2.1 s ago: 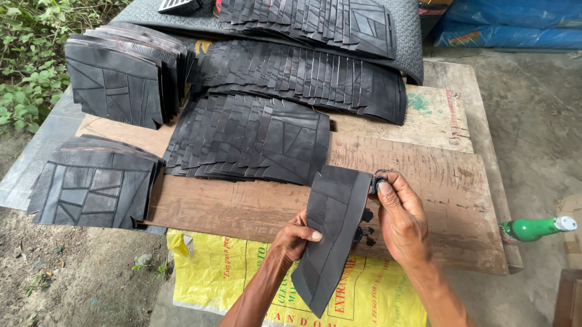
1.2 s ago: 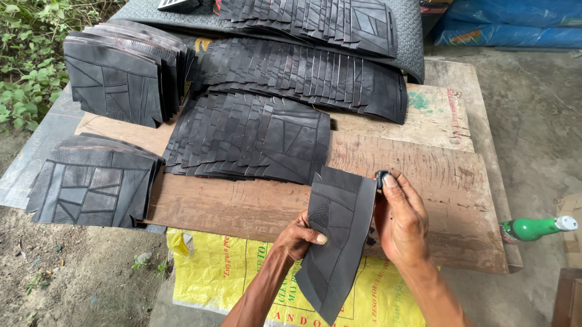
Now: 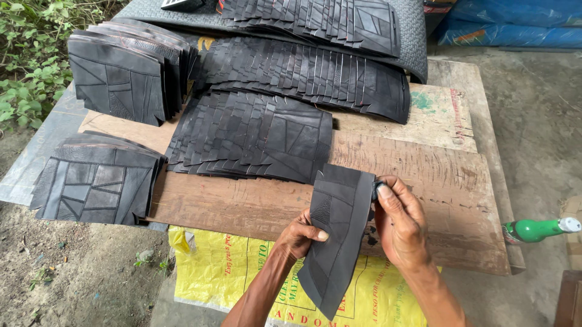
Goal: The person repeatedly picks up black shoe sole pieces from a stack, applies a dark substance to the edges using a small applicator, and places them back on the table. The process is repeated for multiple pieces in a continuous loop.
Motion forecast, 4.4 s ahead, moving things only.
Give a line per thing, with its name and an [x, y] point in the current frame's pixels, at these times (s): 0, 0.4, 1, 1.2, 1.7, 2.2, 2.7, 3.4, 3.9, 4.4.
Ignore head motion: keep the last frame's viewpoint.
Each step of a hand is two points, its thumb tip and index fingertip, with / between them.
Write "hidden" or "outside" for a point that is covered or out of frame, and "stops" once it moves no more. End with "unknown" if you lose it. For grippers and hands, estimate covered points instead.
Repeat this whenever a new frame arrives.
black patchwork leather piece: [336, 236] [332, 232] [332, 224] [333, 225] [332, 224] [330, 219] [326, 209] [317, 208] [339, 238] [333, 225]
small dark applicator sponge: [377, 188] [369, 197] [363, 212] [366, 207] [364, 212] [359, 219] [355, 222] [381, 218] [387, 181] [359, 226]
left hand: [321, 237]/[335, 213] [318, 232]/[330, 208] [318, 224]/[328, 205] [318, 227]/[330, 206] [318, 226]/[330, 203] [318, 222]/[327, 200] [317, 216]/[324, 194] [308, 215]/[318, 188] [321, 238]/[335, 214] [318, 227]/[327, 199]
right hand: [382, 194]/[377, 188] [373, 201]/[368, 199] [367, 214]/[364, 212] [368, 212]/[364, 209] [367, 214]/[363, 211] [364, 220]/[359, 217] [360, 224]/[355, 220] [379, 226]/[374, 224] [391, 185]/[385, 180] [367, 223]/[364, 227]

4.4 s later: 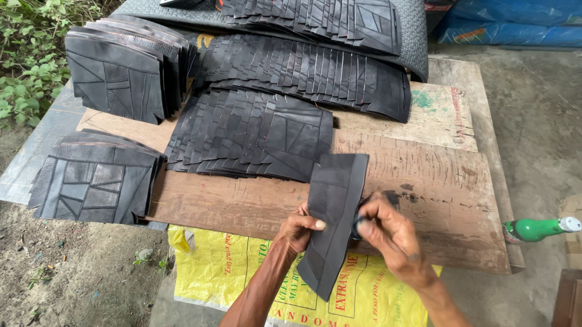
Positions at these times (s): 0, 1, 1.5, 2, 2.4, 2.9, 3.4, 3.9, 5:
black patchwork leather piece: [333, 223] [313, 134] [294, 137] stops
black patchwork leather piece: [95, 186] [95, 186] [95, 186] [95, 186] [80, 173] [114, 177] [204, 191] [311, 196] [313, 182]
small dark applicator sponge: [359, 223] [399, 221] [360, 228] [365, 229] [366, 223] [364, 226] [365, 229] [360, 206] [349, 226]
left hand: [318, 225]/[327, 197] [290, 134]/[285, 119] [256, 149]/[236, 128] [128, 190]/[64, 187] [120, 185]/[38, 194] [125, 195]/[78, 186] [195, 207]/[192, 186] [299, 211]/[299, 186] [305, 203]/[305, 181]
right hand: [367, 221]/[363, 225] [400, 225]/[399, 223] [364, 233]/[360, 227] [363, 233]/[363, 222] [367, 226]/[369, 218] [362, 229]/[364, 220] [366, 230]/[367, 222] [367, 208]/[361, 201] [351, 229]/[347, 227]

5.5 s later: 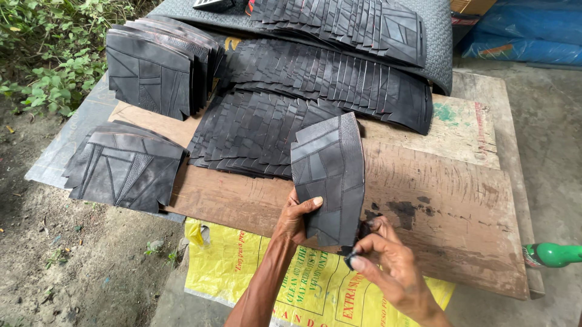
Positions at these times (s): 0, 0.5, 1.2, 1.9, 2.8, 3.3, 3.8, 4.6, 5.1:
black patchwork leather piece: [329, 180] [346, 236] [345, 236] [346, 231] [330, 213] [330, 216] [342, 221] [345, 233] [340, 215]
small dark applicator sponge: [352, 261] [402, 192] [405, 191] [385, 208] [384, 232] [374, 238] [393, 210] [397, 185] [368, 225]
left hand: [320, 202]/[320, 182] [326, 244]/[337, 219] [327, 248]/[340, 222] [330, 243]/[342, 220] [316, 229]/[322, 204] [315, 230]/[321, 207] [324, 234]/[332, 210] [327, 243]/[337, 219] [328, 230]/[335, 208]
right hand: [361, 260]/[360, 258] [408, 195]/[401, 187] [410, 194]/[403, 188] [388, 208]/[383, 213] [389, 237]/[381, 231] [380, 239]/[373, 234] [393, 214]/[390, 211] [402, 188]/[398, 182] [373, 228]/[373, 231]

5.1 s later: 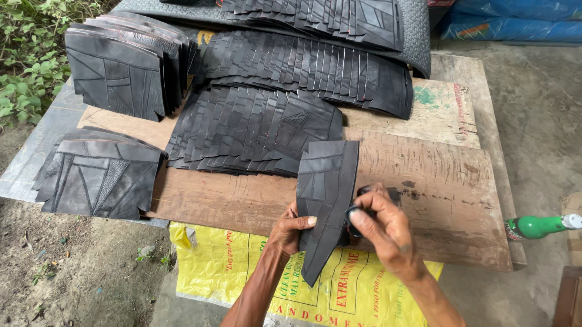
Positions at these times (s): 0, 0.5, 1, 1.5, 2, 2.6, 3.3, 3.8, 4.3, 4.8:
black patchwork leather piece: [326, 205] [328, 204] [324, 191] [323, 173] [314, 166] [320, 129] [304, 131] stops
black patchwork leather piece: [100, 180] [100, 180] [100, 180] [100, 180] [100, 180] [100, 180] [100, 180] [101, 173] [85, 177] [207, 193]
small dark applicator sponge: [352, 213] [358, 188] [345, 214] [349, 205] [333, 249] [376, 233] [360, 230] [367, 224] [372, 220] [364, 224]
left hand: [314, 222]/[321, 199] [322, 219]/[327, 196] [321, 211]/[325, 192] [322, 198]/[324, 179] [313, 191]/[314, 172] [304, 135]/[294, 110] [220, 165]/[208, 149] [109, 180]/[45, 190] [83, 179]/[54, 189] [203, 186]/[200, 176]
right hand: [357, 216]/[357, 219] [359, 192]/[356, 195] [349, 213]/[352, 217] [350, 211]/[351, 216] [339, 251]/[345, 248] [382, 235]/[387, 230] [366, 235]/[363, 227] [368, 214]/[371, 210] [367, 217]/[374, 214] [364, 227]/[364, 217]

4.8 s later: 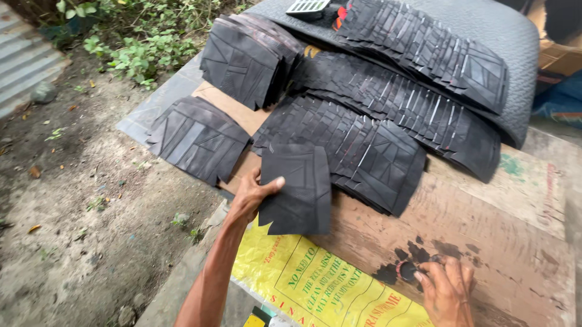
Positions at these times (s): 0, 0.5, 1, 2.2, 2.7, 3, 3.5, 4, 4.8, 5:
black patchwork leather piece: [296, 189] [324, 191] [410, 214] [400, 222] [403, 231] [402, 244] [400, 242] [400, 231] [395, 258] [398, 264]
small dark applicator sponge: [421, 272] [448, 272] [435, 245] [435, 253] [426, 253] [442, 236] [433, 244] [414, 263] [440, 241] [455, 228]
left hand: [281, 181]/[278, 171] [300, 208]/[302, 192] [388, 236]/[395, 215] [378, 242]/[387, 221] [378, 245]/[387, 222] [375, 252]/[387, 228] [373, 252]/[384, 231] [373, 246]/[384, 224] [366, 263]/[385, 244] [365, 268]/[386, 246]
right hand: [420, 275]/[424, 266] [453, 276]/[459, 269] [439, 250]/[432, 244] [439, 255]/[433, 257] [426, 256]/[426, 259] [443, 240]/[440, 244] [436, 242]/[435, 249] [417, 266]/[418, 271] [446, 241]/[437, 247] [458, 229]/[449, 233]

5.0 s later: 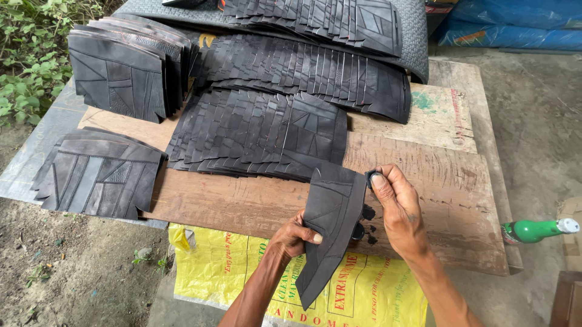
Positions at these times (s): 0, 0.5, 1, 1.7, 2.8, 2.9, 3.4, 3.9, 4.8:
black patchwork leather piece: [331, 230] [332, 229] [334, 230] [335, 232] [336, 220] [336, 217] [342, 218] [346, 213] [349, 196]
small dark applicator sponge: [373, 178] [373, 177] [376, 178] [379, 184] [369, 199] [364, 207] [378, 196] [380, 202] [377, 208]
left hand: [316, 240]/[331, 211] [318, 240]/[331, 212] [318, 240]/[332, 211] [320, 241]/[330, 213] [321, 231]/[332, 205] [321, 230]/[331, 205] [327, 229]/[337, 204] [330, 225]/[338, 198] [338, 213]/[347, 190]
right hand: [375, 178]/[370, 184] [375, 178]/[374, 182] [378, 182]/[374, 183] [380, 186]/[381, 186] [371, 200]/[372, 205] [367, 207]/[369, 212] [381, 202]/[378, 204] [383, 205]/[381, 209] [380, 209]/[379, 213]

